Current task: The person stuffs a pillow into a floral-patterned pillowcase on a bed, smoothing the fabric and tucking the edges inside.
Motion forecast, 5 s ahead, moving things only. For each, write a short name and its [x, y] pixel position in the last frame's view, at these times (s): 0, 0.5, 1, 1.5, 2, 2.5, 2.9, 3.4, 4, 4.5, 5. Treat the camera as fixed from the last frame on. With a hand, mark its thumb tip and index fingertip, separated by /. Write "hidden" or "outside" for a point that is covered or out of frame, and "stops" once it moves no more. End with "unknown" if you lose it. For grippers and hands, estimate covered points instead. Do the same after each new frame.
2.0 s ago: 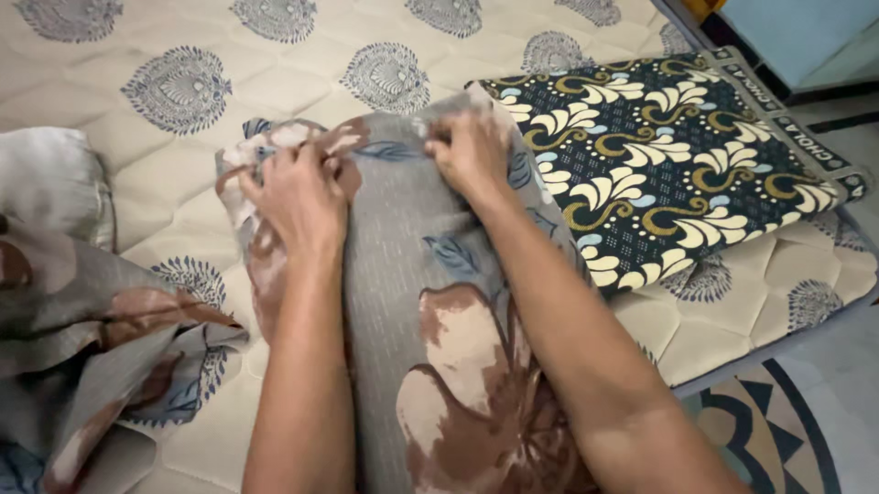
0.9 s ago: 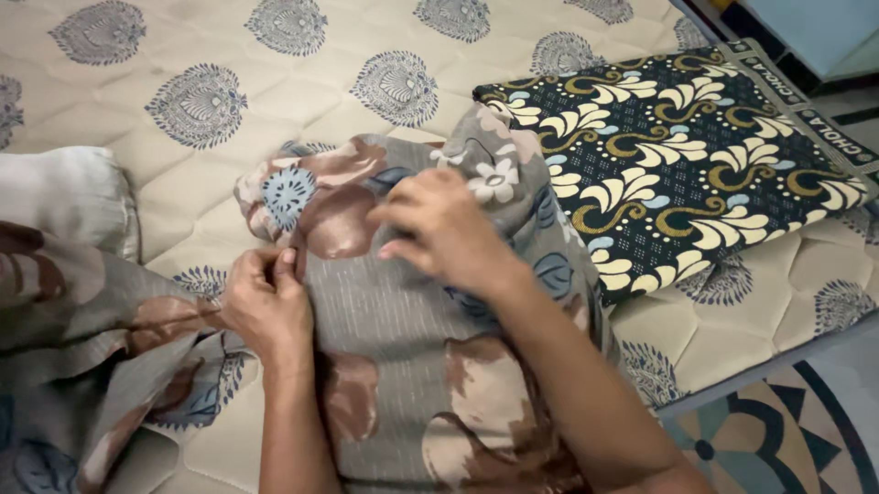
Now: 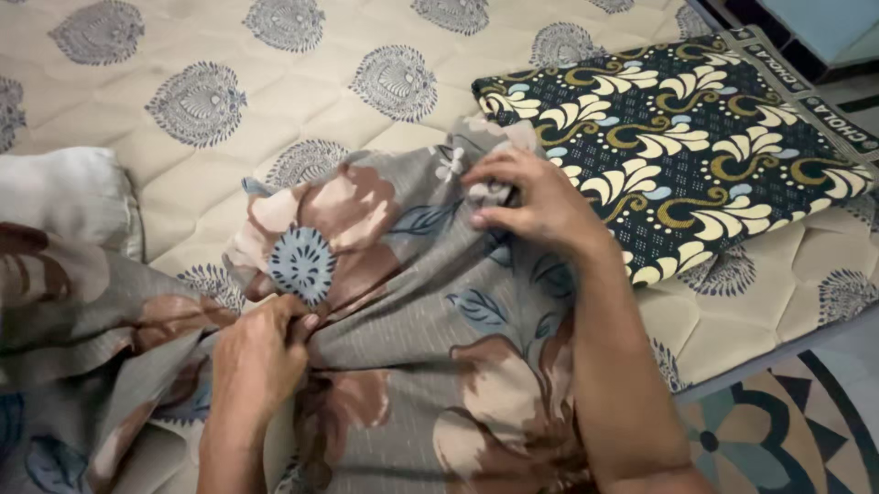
pillow in grey floral pillowcase: [433, 377] [450, 367] [442, 356] [454, 359] [453, 359] [452, 367] [455, 364] [454, 376] [524, 91] [494, 316] [528, 345]
left hand: [310, 317]/[304, 316] [421, 274]/[419, 252] [499, 225]/[485, 199] [505, 273]/[517, 252] [567, 237]/[558, 213] [541, 306]/[545, 302] [483, 310]/[487, 291] [324, 267]/[307, 258] [178, 121]/[158, 113] [145, 328]/[105, 299] [399, 477]/[368, 335]
right hand: [475, 225]/[469, 188] [528, 227]/[519, 219] [554, 214]/[557, 205] [591, 179]/[584, 170] [583, 201]/[588, 191] [584, 190]/[573, 190] [542, 246]/[527, 186] [586, 336]/[598, 259] [754, 244]/[794, 173] [810, 278]/[832, 202] [707, 281]/[680, 221]

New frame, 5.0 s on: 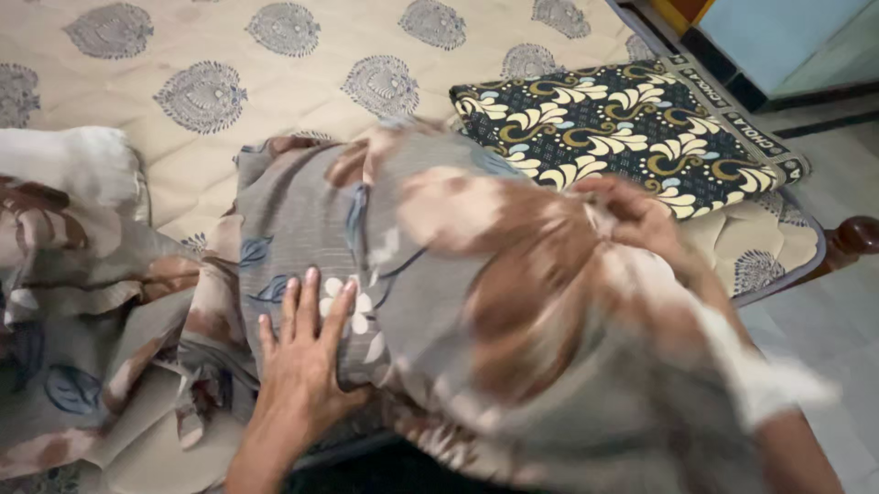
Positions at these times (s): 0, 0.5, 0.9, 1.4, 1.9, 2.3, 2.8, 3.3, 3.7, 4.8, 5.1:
pillow in grey floral pillowcase: [474, 288] [461, 287] [465, 283] [464, 284] [455, 280] [441, 276] [448, 281] [404, 283] [375, 298] [389, 279] [396, 266]
left hand: [370, 397]/[350, 276] [397, 388]/[381, 293] [414, 386]/[387, 330] [424, 364]/[426, 353] [553, 393]/[526, 368] [563, 393]/[556, 378] [442, 244]/[423, 198] [296, 251]/[295, 220] [464, 172]/[453, 168] [539, 134]/[528, 126] [567, 165]/[565, 162]
right hand: [598, 233]/[579, 192] [665, 209]/[677, 162] [654, 196]/[663, 187] [472, 198]/[481, 196] [655, 184]/[682, 192] [649, 271]/[678, 262] [659, 255]/[675, 246] [623, 179]/[621, 168] [619, 216]/[605, 224] [650, 319]/[647, 313] [618, 287]/[621, 276]

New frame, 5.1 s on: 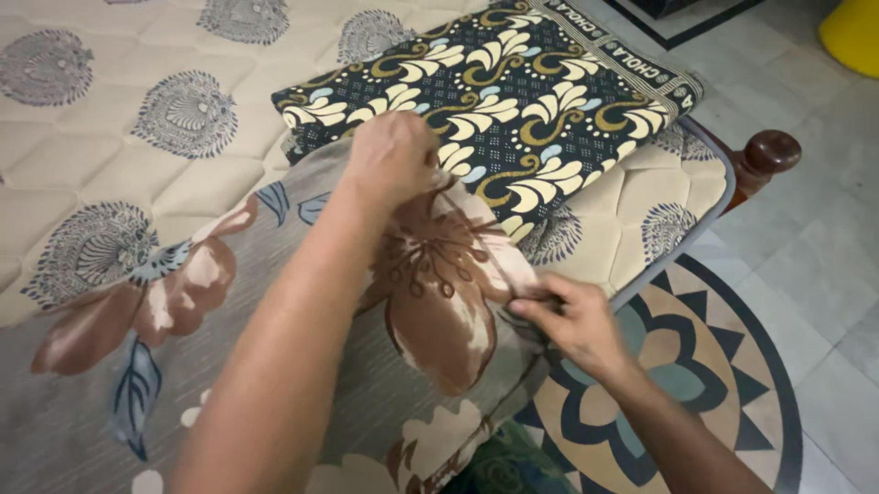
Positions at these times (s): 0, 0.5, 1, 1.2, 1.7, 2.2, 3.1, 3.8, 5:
pillow in grey floral pillowcase: [227, 364] [238, 390] [214, 437] [265, 400] [237, 406] [262, 401] [242, 417] [206, 453] [178, 472]
left hand: [430, 159]/[427, 155] [399, 215]/[385, 173] outside [137, 439]/[92, 424] [110, 458]/[84, 442] outside outside outside outside
right hand: [522, 304]/[526, 284] [564, 279]/[569, 275] outside/[23, 271] [92, 284]/[130, 271] [158, 244]/[184, 242] [200, 229]/[208, 226] outside outside [110, 453]/[121, 432]

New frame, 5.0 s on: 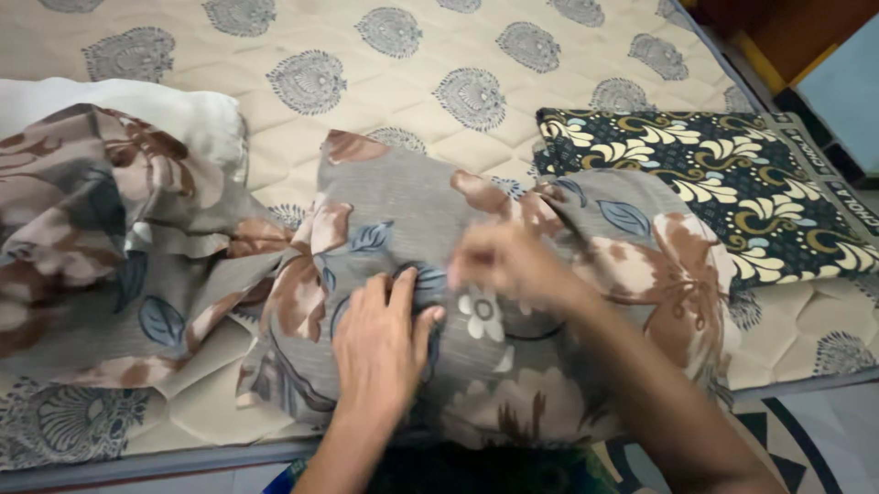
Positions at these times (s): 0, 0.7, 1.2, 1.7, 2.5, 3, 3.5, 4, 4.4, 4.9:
pillow in grey floral pillowcase: [501, 302] [502, 319] [511, 313] [519, 315] [532, 322] [525, 314] [512, 320] [547, 289] [535, 309] [548, 96]
left hand: [434, 309]/[410, 286] [479, 247]/[465, 233] [496, 297]/[492, 293] [504, 285]/[496, 281] [505, 274]/[494, 274] [456, 196]/[448, 193] [378, 198]/[370, 208] [384, 223]/[375, 227] [424, 197]/[363, 191] [313, 73]/[261, 41]
right hand: [457, 274]/[460, 267] [516, 228]/[519, 223] [506, 157]/[502, 146] [495, 185]/[511, 186] [476, 225]/[493, 204] [488, 226]/[500, 220] [648, 249]/[703, 222] [819, 217]/[831, 186] [666, 215]/[722, 158] [851, 60]/outside

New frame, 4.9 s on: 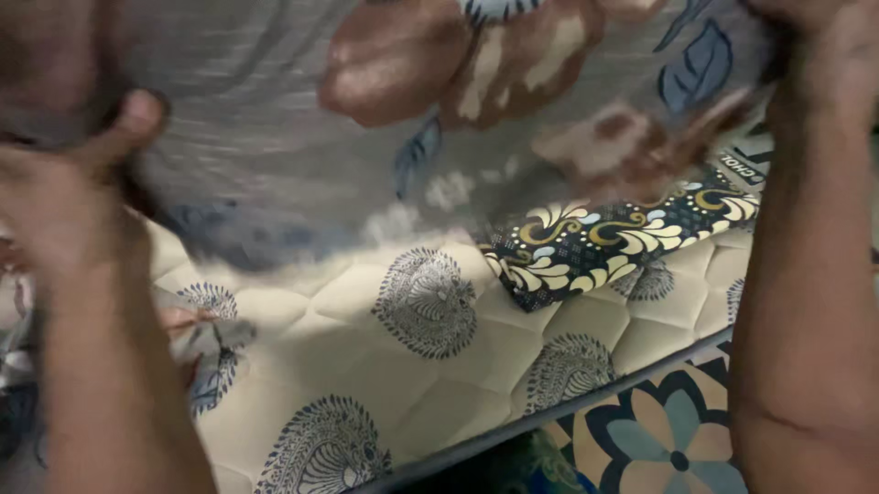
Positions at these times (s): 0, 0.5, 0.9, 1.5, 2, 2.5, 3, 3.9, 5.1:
pillow in grey floral pillowcase: [433, 110] [441, 308] [426, 325] [445, 314] [449, 306] [454, 306] [455, 311] [481, 302] [471, 305]
left hand: [153, 143]/[76, 121] [1, 413]/[18, 395] [243, 383]/[200, 366] [222, 233]/[201, 238] [143, 208]/[89, 183] [192, 384]/[177, 334] [446, 376]/[428, 331] [465, 371]/[443, 326] [375, 371]/[368, 372]
right hand: [750, 8]/outside [815, 252]/[831, 237] [467, 335]/[465, 288] [658, 209]/[689, 183] [500, 244]/[508, 186] [466, 332]/[460, 262] [519, 295]/[528, 245] [391, 268]/[387, 224] [422, 430]/[426, 415]

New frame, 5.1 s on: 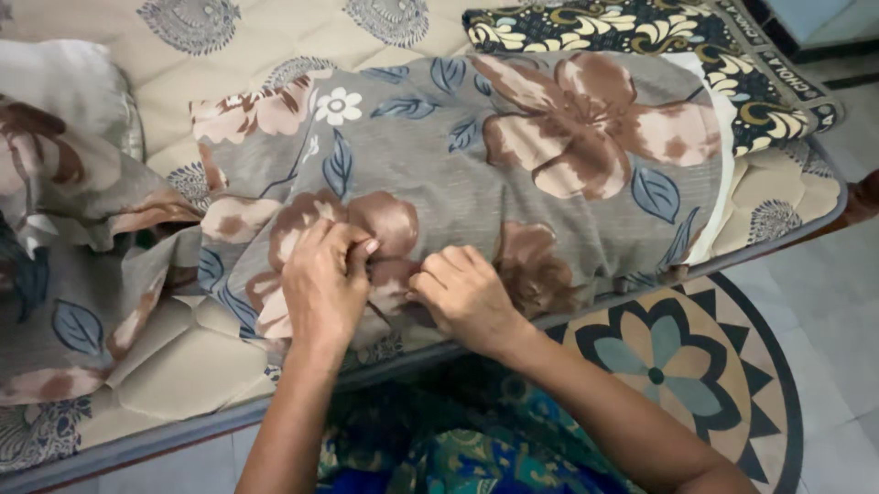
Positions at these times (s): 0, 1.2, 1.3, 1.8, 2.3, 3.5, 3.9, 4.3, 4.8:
pillow in grey floral pillowcase: [460, 199] [464, 205] [465, 201] [455, 203] [476, 199] [493, 192] [495, 187] [494, 194] [495, 199]
left hand: [369, 242]/[363, 241] [342, 274]/[324, 273] [345, 270]/[326, 275] [375, 171]/[354, 147] [430, 123]/[411, 103] [381, 128]/[368, 130] [423, 126]/[420, 129] [451, 168]/[449, 170] [460, 178]/[458, 177]
right hand: [409, 298]/[414, 283] [431, 275]/[447, 263] [432, 275]/[448, 267] [436, 94]/[443, 82] [466, 69]/[479, 71] [406, 66]/[414, 68] [417, 39]/[417, 47] [458, 23]/[460, 36] [420, 55]/[428, 49]

